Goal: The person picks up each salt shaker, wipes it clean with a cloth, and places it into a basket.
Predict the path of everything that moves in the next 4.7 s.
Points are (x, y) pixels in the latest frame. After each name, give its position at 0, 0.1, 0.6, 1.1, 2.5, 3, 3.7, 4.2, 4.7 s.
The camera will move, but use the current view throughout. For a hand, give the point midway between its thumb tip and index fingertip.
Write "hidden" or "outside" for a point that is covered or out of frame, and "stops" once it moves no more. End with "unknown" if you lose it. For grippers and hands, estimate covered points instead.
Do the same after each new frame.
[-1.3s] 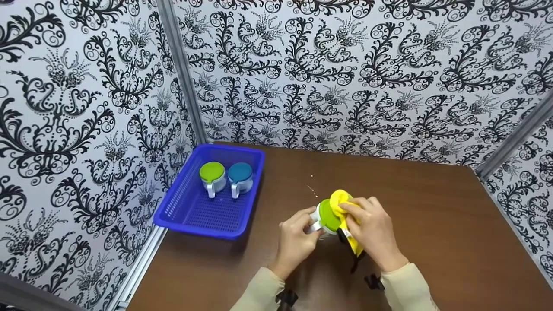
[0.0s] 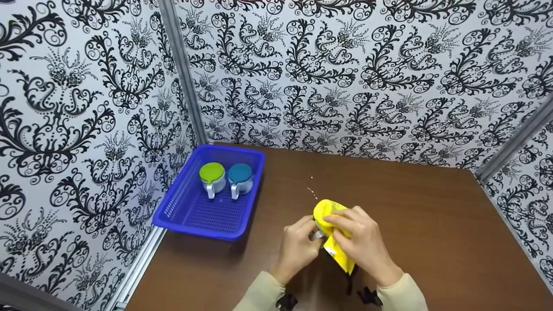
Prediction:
salt shaker with green lid: (322, 226) (322, 226) (326, 227) (328, 224) (235, 189) (224, 198) (221, 201) stops
yellow cloth: (334, 230) (334, 230) (340, 223) (349, 230) (361, 247) (370, 252) (381, 253) (395, 246) (410, 243)
left hand: (323, 233) (323, 234) (322, 239) (320, 237) (230, 199) (217, 206) (215, 211) (212, 216) (217, 209)
right hand: (331, 225) (332, 225) (339, 216) (348, 217) (361, 236) (370, 240) (382, 240) (397, 234) (410, 233)

